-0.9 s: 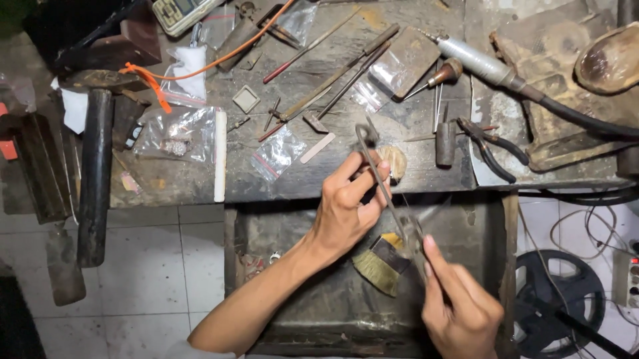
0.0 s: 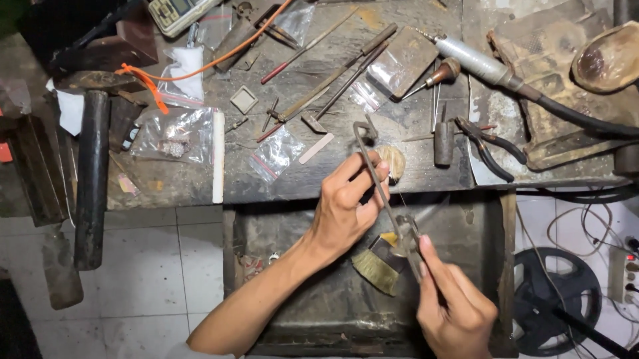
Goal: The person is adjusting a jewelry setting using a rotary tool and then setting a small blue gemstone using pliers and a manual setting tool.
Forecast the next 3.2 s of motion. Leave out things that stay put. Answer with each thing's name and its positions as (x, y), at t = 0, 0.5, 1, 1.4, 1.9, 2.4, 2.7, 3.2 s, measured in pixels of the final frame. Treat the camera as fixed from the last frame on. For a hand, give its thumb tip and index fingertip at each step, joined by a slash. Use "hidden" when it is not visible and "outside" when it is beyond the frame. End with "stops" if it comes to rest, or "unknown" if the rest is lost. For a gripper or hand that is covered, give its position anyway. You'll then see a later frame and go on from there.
metal jeweler's saw: (387, 206) (375, 183) (388, 212) (382, 200) (380, 195) (385, 200) (388, 209) (379, 192)
right hand: (421, 259)/(423, 236) (414, 243)/(416, 220) (426, 262)/(425, 241) (425, 256)/(423, 234) (419, 251)/(420, 228) (423, 257)/(423, 235) (426, 261)/(426, 239) (418, 248)/(418, 226)

